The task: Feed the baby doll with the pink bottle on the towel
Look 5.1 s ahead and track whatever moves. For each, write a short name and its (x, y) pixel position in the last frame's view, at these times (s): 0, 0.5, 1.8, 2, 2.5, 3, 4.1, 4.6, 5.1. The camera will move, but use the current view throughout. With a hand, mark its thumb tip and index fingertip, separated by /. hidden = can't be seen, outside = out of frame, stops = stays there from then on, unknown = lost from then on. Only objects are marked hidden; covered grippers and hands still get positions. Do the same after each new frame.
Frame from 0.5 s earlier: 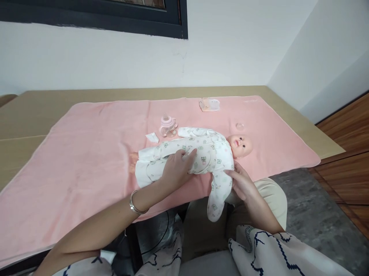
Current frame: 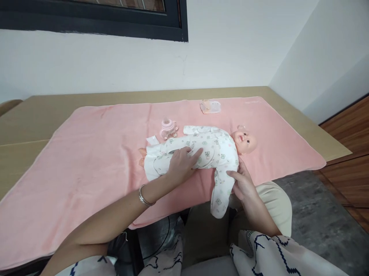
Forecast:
left hand: (193, 162)/(200, 150) (194, 165)/(202, 152) (194, 165)/(202, 152) (194, 165)/(202, 152) (210, 197)/(216, 178) (224, 207)/(230, 192) (221, 180)/(220, 187) (208, 198)/(212, 188) (213, 196)/(221, 176)
right hand: (228, 171)/(233, 155) (234, 183)/(242, 176) (223, 198)/(219, 206) (225, 196)/(220, 199) (232, 190)/(225, 206) (231, 183)/(224, 193) (234, 186)/(228, 195) (219, 200)/(218, 207) (225, 196)/(218, 197)

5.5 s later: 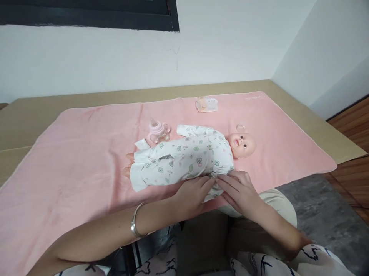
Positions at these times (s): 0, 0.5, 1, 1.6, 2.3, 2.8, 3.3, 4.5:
clear plastic bottle cap: (240, 128) (240, 128) (240, 128) (240, 128) (254, 119) hidden hidden (268, 117)
left hand: (206, 195)/(217, 183) (205, 188)/(214, 188) (207, 188)/(221, 180) (208, 216)/(217, 186) (209, 196)/(214, 171) unknown
right hand: (224, 189)/(217, 179) (220, 179)/(215, 174) (226, 175)/(219, 169) (255, 126)/(252, 115) (248, 122)/(249, 119) unknown

